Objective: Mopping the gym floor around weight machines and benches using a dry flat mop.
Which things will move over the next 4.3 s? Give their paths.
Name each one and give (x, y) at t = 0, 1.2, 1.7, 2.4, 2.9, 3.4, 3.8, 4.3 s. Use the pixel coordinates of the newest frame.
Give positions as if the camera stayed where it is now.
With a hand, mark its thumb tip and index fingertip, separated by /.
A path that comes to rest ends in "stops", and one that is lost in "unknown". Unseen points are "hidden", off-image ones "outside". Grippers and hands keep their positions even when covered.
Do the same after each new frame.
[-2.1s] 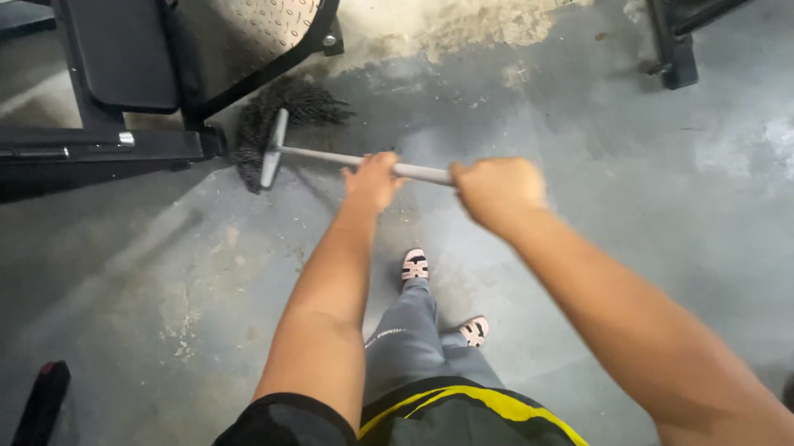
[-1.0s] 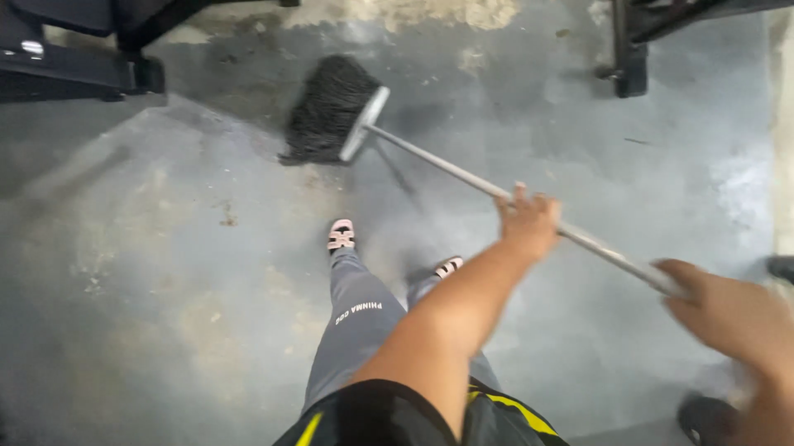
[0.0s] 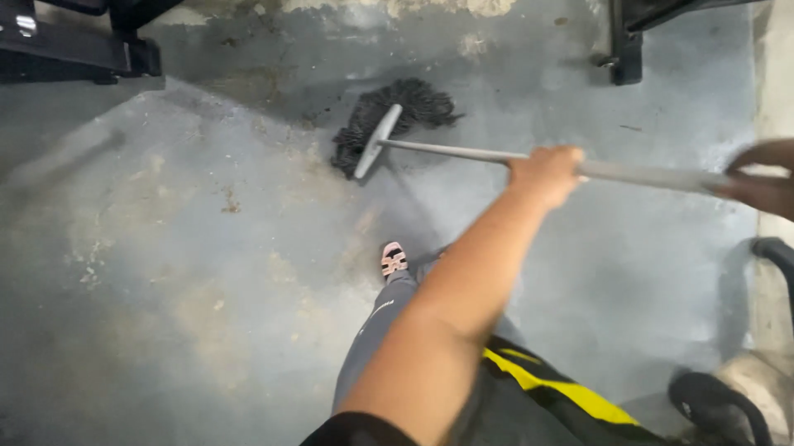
gray string mop with long handle: (471, 154) (417, 202) (684, 216) (619, 215) (430, 283) (378, 319) (506, 304) (713, 294)
left hand: (583, 181)/(572, 171) (490, 228)/(476, 200) outside (720, 244)/(702, 234) (466, 267)/(458, 255) (411, 312)/(401, 290) (565, 301)/(541, 268) outside
right hand: (702, 188)/(713, 180) (602, 265)/(570, 237) unknown

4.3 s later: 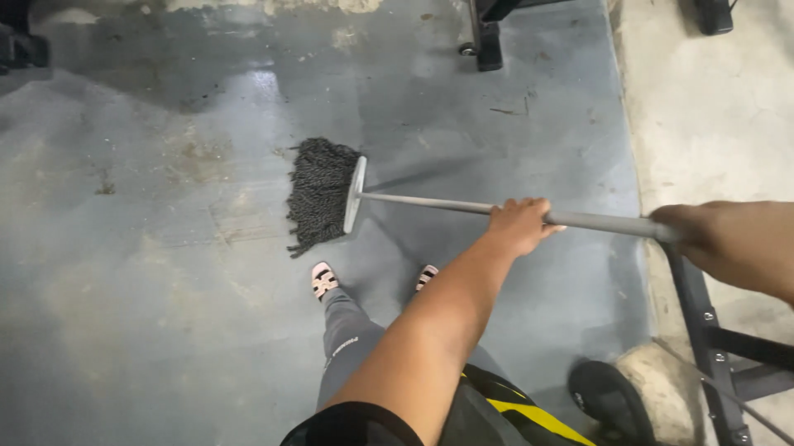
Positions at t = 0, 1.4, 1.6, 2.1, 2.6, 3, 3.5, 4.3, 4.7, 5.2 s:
gray string mop with long handle: (453, 206) (199, 345) (257, 330) (441, 260) (576, 197) (509, 234) (382, 376) (524, 235) (505, 253) (387, 412)
left hand: (564, 228)/(542, 222) (268, 301)/(252, 290) (349, 304)/(321, 283) (574, 248)/(546, 220) (740, 207)/(708, 191) (630, 217)/(599, 213) (446, 342)/(426, 332) (675, 221)/(648, 208) (628, 216)/(606, 214) (435, 349)/(426, 344)
right hand: (682, 252)/(663, 221) (288, 305)/(275, 301) (392, 301)/(376, 293) (631, 244)/(615, 221) outside (704, 213)/(683, 191) (498, 338)/(488, 329) (772, 199)/(743, 173) (721, 172)/(694, 154) (500, 344)/(484, 343)

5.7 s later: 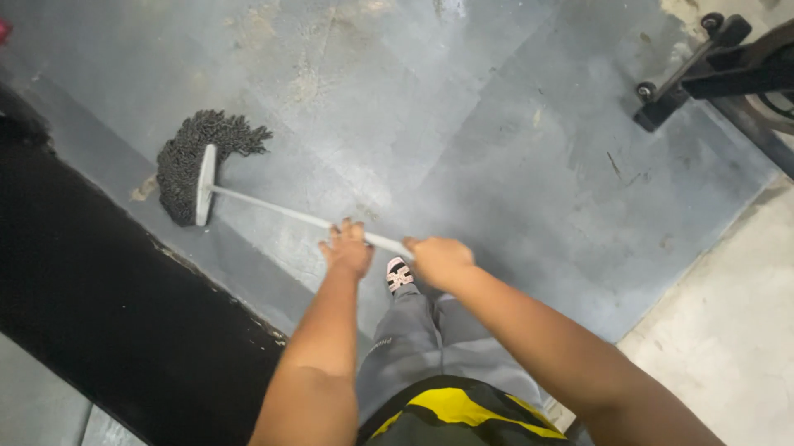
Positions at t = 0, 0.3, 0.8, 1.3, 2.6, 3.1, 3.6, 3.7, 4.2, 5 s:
gray string mop with long handle: (288, 212) (377, 222) (589, 294) (547, 305) (431, 315) (589, 438) (538, 384) (518, 350) (420, 159) (467, 317)
left hand: (372, 247)/(360, 222) (476, 264)/(463, 238) (734, 388)/(737, 362) (674, 394)/(670, 376) (496, 384)/(503, 374) outside outside outside (411, 232)/(422, 221) (436, 419)/(476, 420)
right hand: (415, 266)/(406, 247) (535, 291)/(525, 264) unknown

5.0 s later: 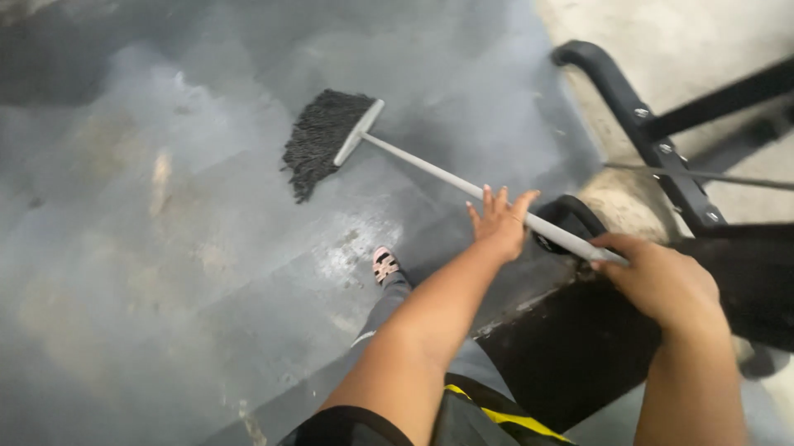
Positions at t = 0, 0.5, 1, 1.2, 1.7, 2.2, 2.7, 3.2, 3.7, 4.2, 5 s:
gray string mop with long handle: (432, 170) (454, 173) (367, 111) (348, 67) (312, 128) (258, 230) (96, 238) outside outside outside outside
left hand: (523, 232)/(536, 194) (513, 262)/(522, 258) (343, 188)/(369, 179) (297, 195)/(317, 160) (310, 240)/(338, 197) (277, 323)/(282, 311) (61, 292)/(54, 289) outside outside outside outside
right hand: (593, 267)/(596, 244) (558, 330)/(576, 309) (372, 236)/(385, 222) (353, 167)/(362, 153) (327, 245)/(343, 219) (218, 376)/(249, 333) (42, 322)/(52, 286) (22, 306)/(23, 294) (25, 302)/(29, 286) (76, 283)/(78, 272) outside

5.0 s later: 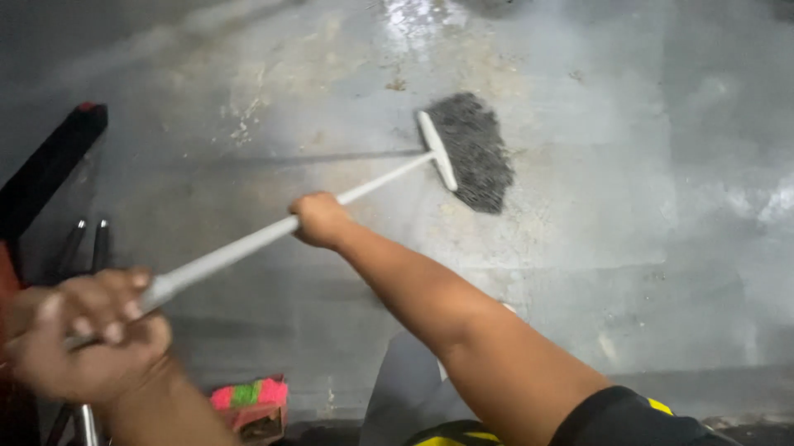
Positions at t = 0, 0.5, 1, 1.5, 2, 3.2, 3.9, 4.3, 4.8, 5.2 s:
gray string mop with long handle: (362, 191) (353, 221) (459, 263) (419, 254) (141, 244) (180, 209) (353, 284) (371, 278) (245, 223) (106, 175)
left hand: (54, 311)/(90, 333) (73, 303)/(95, 328) (375, 270)/(375, 284) (316, 245)/(314, 254) outside (201, 304)/(163, 304) (467, 374)/(464, 334) (494, 341)/(489, 322) (357, 260)/(359, 244) (214, 221)/(194, 187)
right hand: (297, 228)/(297, 222) (303, 238)/(303, 231) (459, 252)/(462, 245) (426, 247)/(435, 243) (147, 256)/(147, 246) (294, 218)/(280, 200) (494, 392)/(488, 354) (540, 392)/(547, 369) (380, 297)/(390, 280) (211, 228)/(225, 220)

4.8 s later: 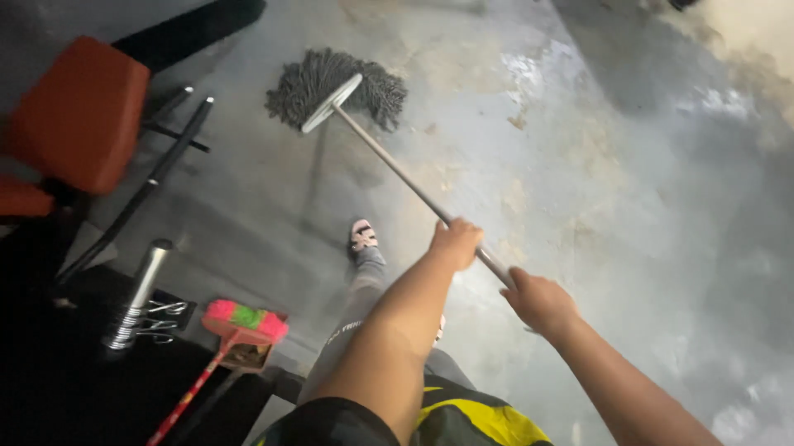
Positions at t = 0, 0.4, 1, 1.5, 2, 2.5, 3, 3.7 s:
gray string mop with long handle: (399, 172) (320, 73) (380, 117) (423, 183) (306, 106) (238, 71) (356, 132) (377, 239)
left hand: (470, 251)/(477, 239) (377, 157)/(375, 120) (470, 195)/(474, 175) (536, 231)/(536, 214) (393, 156)/(399, 148) (307, 136)/(311, 117) (455, 198)/(449, 171) (478, 255)/(472, 245)
right hand: (502, 291)/(511, 282) (384, 162)/(394, 161) (537, 247)/(531, 213) (633, 278)/(613, 238) (450, 186)/(441, 160) (347, 161)/(343, 133) (524, 249)/(512, 209) (573, 299)/(541, 262)

